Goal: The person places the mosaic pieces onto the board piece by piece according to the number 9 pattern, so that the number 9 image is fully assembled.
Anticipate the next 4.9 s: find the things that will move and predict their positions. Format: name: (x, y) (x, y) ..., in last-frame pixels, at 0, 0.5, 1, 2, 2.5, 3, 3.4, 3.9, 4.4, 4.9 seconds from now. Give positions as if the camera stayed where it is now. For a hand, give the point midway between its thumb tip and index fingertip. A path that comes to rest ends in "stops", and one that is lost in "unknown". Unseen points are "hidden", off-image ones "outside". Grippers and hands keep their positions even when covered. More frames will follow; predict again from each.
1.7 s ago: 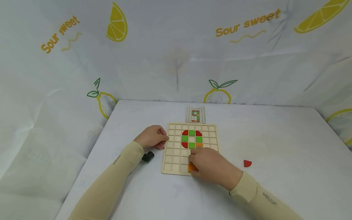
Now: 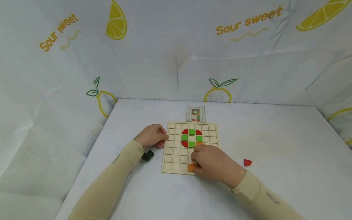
red quarter-circle mosaic tile: (247, 163) (248, 163) (248, 163) (255, 166) (247, 161) (226, 155) (208, 155) (188, 162) (185, 165) (185, 166)
right hand: (201, 168) (229, 162) (246, 165) (261, 171) (252, 167) (231, 159) (214, 160) (196, 166) (192, 167) (192, 169)

